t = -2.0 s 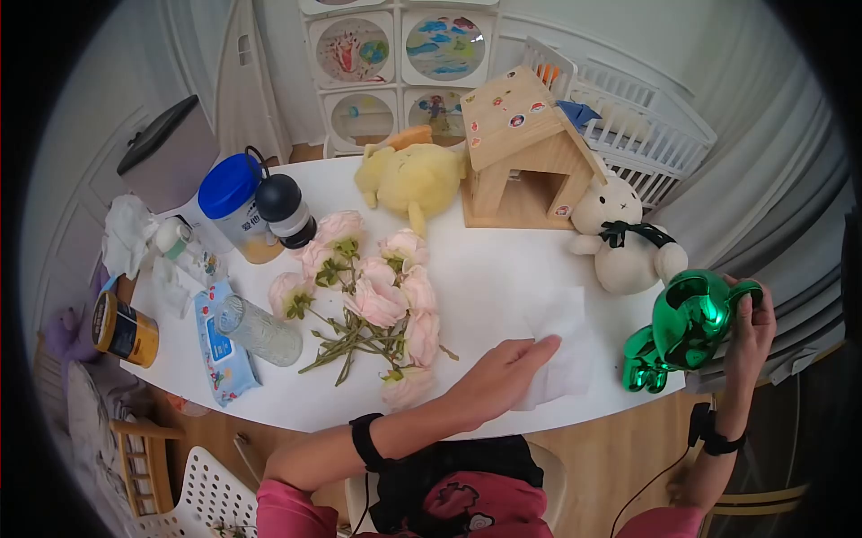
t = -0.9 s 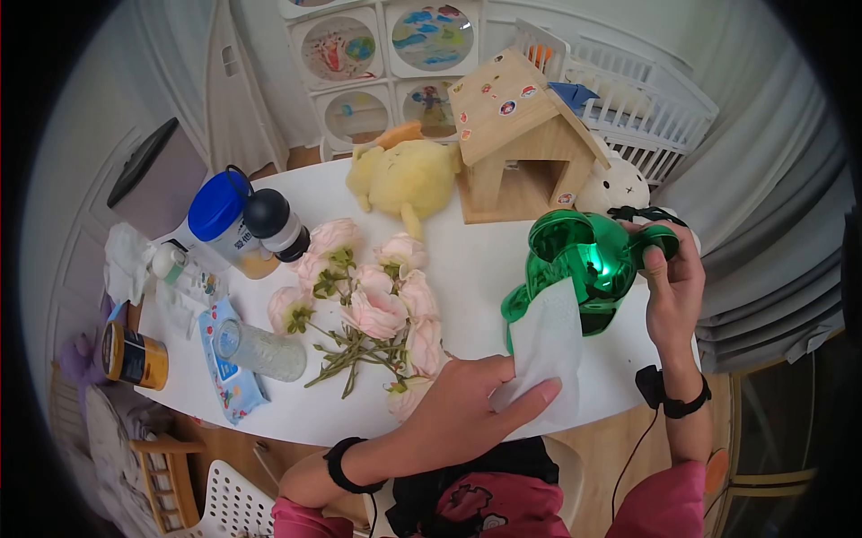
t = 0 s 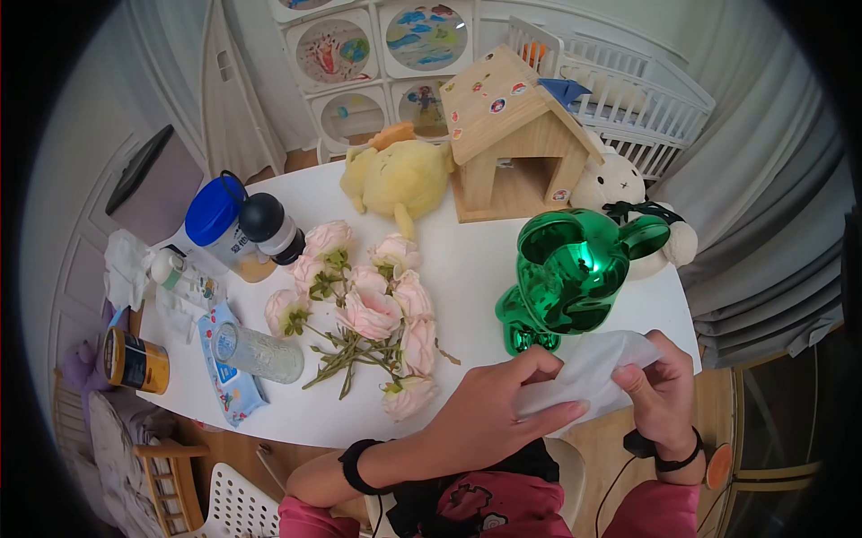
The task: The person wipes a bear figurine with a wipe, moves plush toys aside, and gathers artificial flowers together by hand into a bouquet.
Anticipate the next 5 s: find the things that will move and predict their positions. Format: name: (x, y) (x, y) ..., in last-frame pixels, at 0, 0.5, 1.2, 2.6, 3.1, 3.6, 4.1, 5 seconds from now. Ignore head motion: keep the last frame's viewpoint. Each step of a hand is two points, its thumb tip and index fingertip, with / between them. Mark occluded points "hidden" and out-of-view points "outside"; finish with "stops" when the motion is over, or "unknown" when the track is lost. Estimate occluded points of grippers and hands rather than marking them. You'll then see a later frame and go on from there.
shiny green bear figurine: (566, 280) (566, 280) (566, 280) (566, 280) (566, 280) (566, 280) (572, 284) (580, 295)
white wet wipe: (587, 374) (598, 402) (621, 264) (589, 249) (604, 299) (605, 302) (621, 297) (675, 268)
left hand: (574, 413)/(552, 378) (577, 430)/(563, 413) (518, 264)/(474, 182) (567, 244)/(546, 213) (584, 294)/(599, 231) (560, 355)/(587, 308) (562, 342)/(521, 267) (586, 360)/(537, 255)
right hand: (616, 369)/(615, 358) (622, 372)/(616, 368) (690, 187)/(692, 172) (633, 241)/(633, 224) (613, 299)/(612, 248) (627, 329)/(620, 293) (625, 293)/(621, 263) (701, 276)/(669, 237)

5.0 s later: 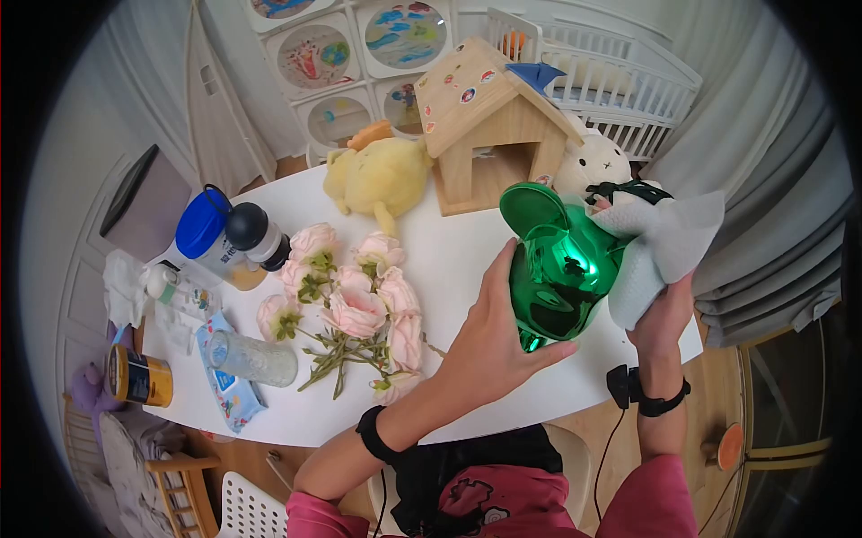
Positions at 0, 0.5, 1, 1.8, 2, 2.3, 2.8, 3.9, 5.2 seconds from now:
shiny green bear figurine: (560, 280) (562, 295) (555, 302) (567, 288) (565, 280) (559, 266) (515, 264) (510, 280) (496, 284)
white wet wipe: (660, 245) (597, 252) (572, 303) (542, 355) (553, 350) (593, 330) (571, 320) (580, 344) (521, 354)
left hand: (570, 347)/(511, 241) (569, 356)/(508, 241) (541, 341)/(524, 274) (511, 350)/(539, 298) (518, 347)/(527, 278) (537, 363)/(494, 263) (536, 385)/(509, 299) (503, 394)/(469, 307) (515, 408)/(480, 313)
right hand: (688, 251)/(652, 213) (609, 219)/(562, 218) (608, 243)/(556, 249) (536, 338)/(548, 298) (530, 329)/(547, 278) (579, 294)/(542, 252) (551, 295)/(541, 255) (564, 311)/(523, 265) (467, 476)/(457, 376)

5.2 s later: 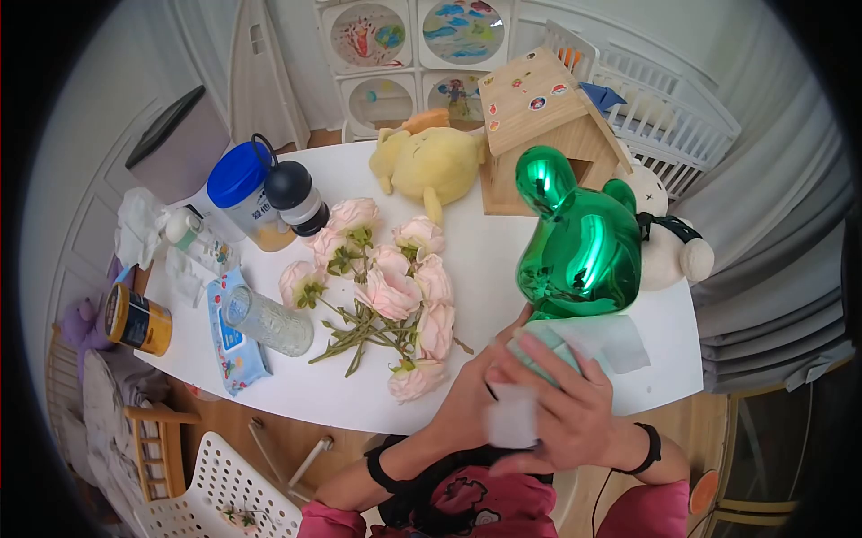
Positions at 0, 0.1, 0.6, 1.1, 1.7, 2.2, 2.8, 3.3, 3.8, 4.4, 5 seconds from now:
shiny green bear figurine: (568, 285) (559, 278) (555, 369) (557, 316) (560, 304) (567, 289) (510, 317) (474, 330) (442, 328) (443, 334) (422, 351)
white wet wipe: (566, 356) (540, 365) (567, 264) (576, 238) (597, 394) (579, 371) (577, 407) (520, 428) (528, 421) (543, 424) (540, 394)
left hand: (548, 409)/(526, 313) (533, 390)/(517, 320) (561, 421)/(542, 341) (556, 421)/(530, 326) (532, 420)/(511, 315) (535, 384)/(495, 311) (544, 443)/(530, 359) (498, 432)/(490, 347) (390, 401)/(435, 335) (355, 380)/(493, 300) (366, 390)/(484, 310)
right hand: (492, 471)/(502, 370) (510, 481)/(500, 362) (546, 285)/(544, 171) (577, 221)/(570, 176) (569, 363)/(549, 306) (577, 335)/(546, 292) (504, 398)/(529, 341) (496, 436)/(502, 334) (499, 438)/(483, 365) (516, 454)/(479, 397) (511, 420)/(499, 354)

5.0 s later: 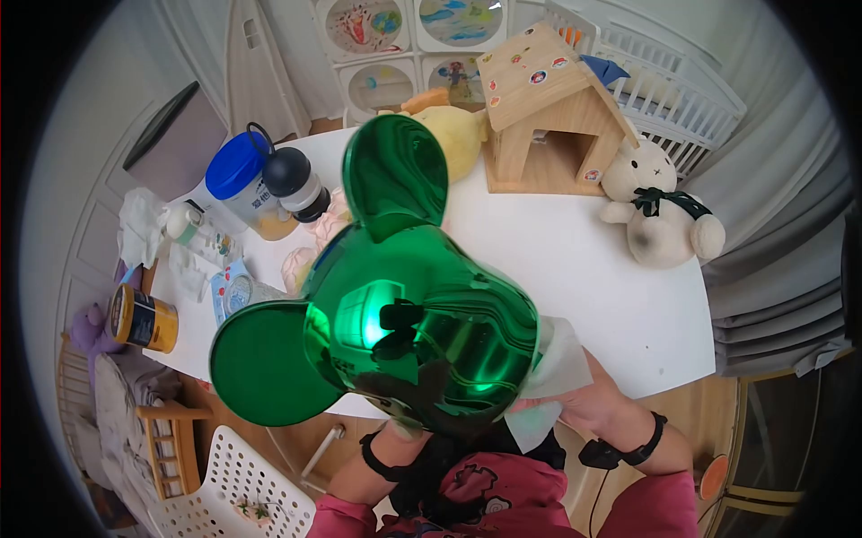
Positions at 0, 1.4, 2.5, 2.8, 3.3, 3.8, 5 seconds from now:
shiny green bear figurine: (424, 334) (382, 335) (436, 285) (466, 270) (548, 278) (495, 269) (442, 274)
white wet wipe: (550, 377) (573, 354) (532, 353) (538, 353) (583, 365) (574, 323) (586, 343)
left hand: (365, 376)/(489, 289) (355, 386)/(436, 299) (386, 369)/(421, 283) (485, 358)/(469, 284) (506, 364)/(481, 287) (511, 312)/(512, 290) (442, 299)/(471, 273)
right hand: (520, 405)/(506, 335) (550, 400)/(531, 358) (491, 401)/(479, 318) (467, 400)/(488, 281) (555, 342)/(533, 277) (522, 320)/(530, 288) (550, 355)/(567, 280)

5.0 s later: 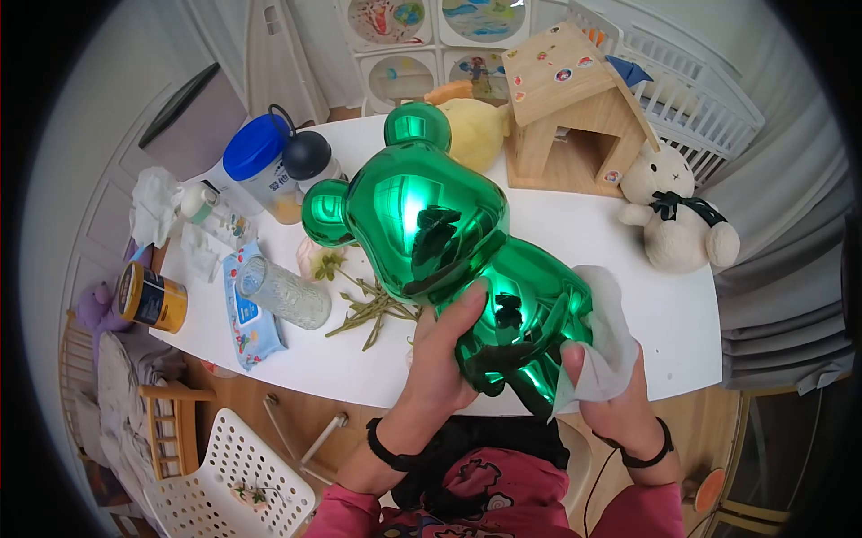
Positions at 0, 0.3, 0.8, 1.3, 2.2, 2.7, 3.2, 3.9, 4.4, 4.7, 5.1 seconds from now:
shiny green bear figurine: (465, 262) (465, 254) (486, 260) (509, 284) (538, 312) (492, 293) (490, 275) (473, 254) (427, 284) (409, 297) (405, 311)
white wet wipe: (603, 339) (575, 336) (532, 321) (581, 289) (592, 392) (597, 386) (599, 367) (587, 384) (614, 358) (614, 365) (607, 383)
left hand: (463, 287)/(492, 264) (472, 295)/(501, 267) (516, 371)/(536, 340) (573, 403)/(565, 358) (525, 399)/(509, 348) (503, 424)/(500, 341) (513, 387)/(513, 316) (569, 348)/(537, 286) (484, 353)/(467, 258) (483, 369)/(473, 236) (450, 386)/(455, 234)
right hand: (568, 349)/(588, 275) (527, 361)/(581, 263) (481, 374)/(514, 220) (537, 334)/(501, 221) (542, 420)/(526, 358) (551, 445)/(521, 356) (546, 419)/(527, 345) (553, 362)/(583, 308) (522, 421)/(585, 291) (533, 407)/(544, 329) (523, 426)/(513, 371)

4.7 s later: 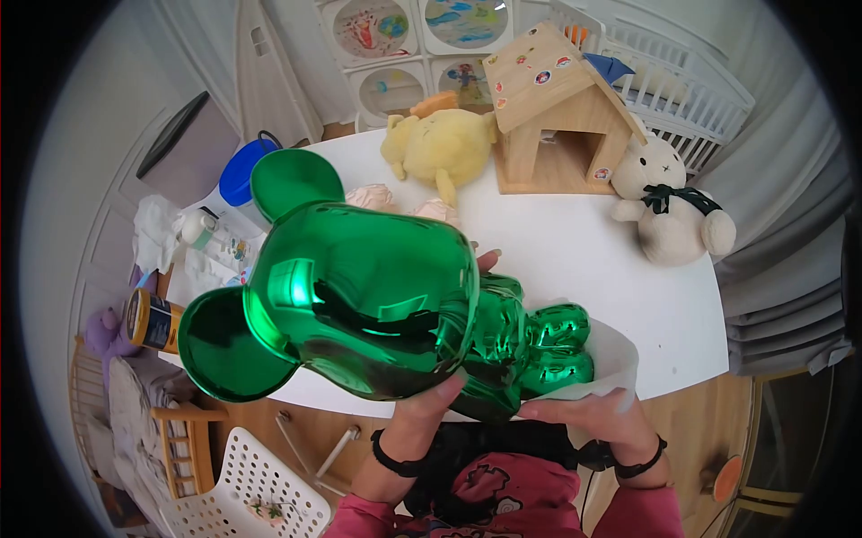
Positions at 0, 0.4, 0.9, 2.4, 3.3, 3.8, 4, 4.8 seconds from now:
shiny green bear figurine: (397, 312) (394, 325) (398, 328) (586, 366) (595, 389) (476, 337) (450, 360) (468, 336)
white wet wipe: (606, 366) (602, 383) (617, 369) (722, 418) (603, 263) (593, 351) (581, 321) (672, 350)
left hand: (467, 377)/(457, 248) (434, 395)/(437, 248) (437, 402)/(458, 257) (573, 398)/(520, 296) (564, 433)/(560, 322) (530, 448)/(510, 334) (527, 446)/(517, 337) (533, 422)/(552, 333)
right hand: (526, 412)/(534, 334) (520, 430)/(506, 377) (563, 394)/(524, 340) (746, 402)/(764, 319) (580, 214)/(528, 227) (536, 308)/(521, 306) (538, 310)/(524, 305) (671, 325)/(689, 303)

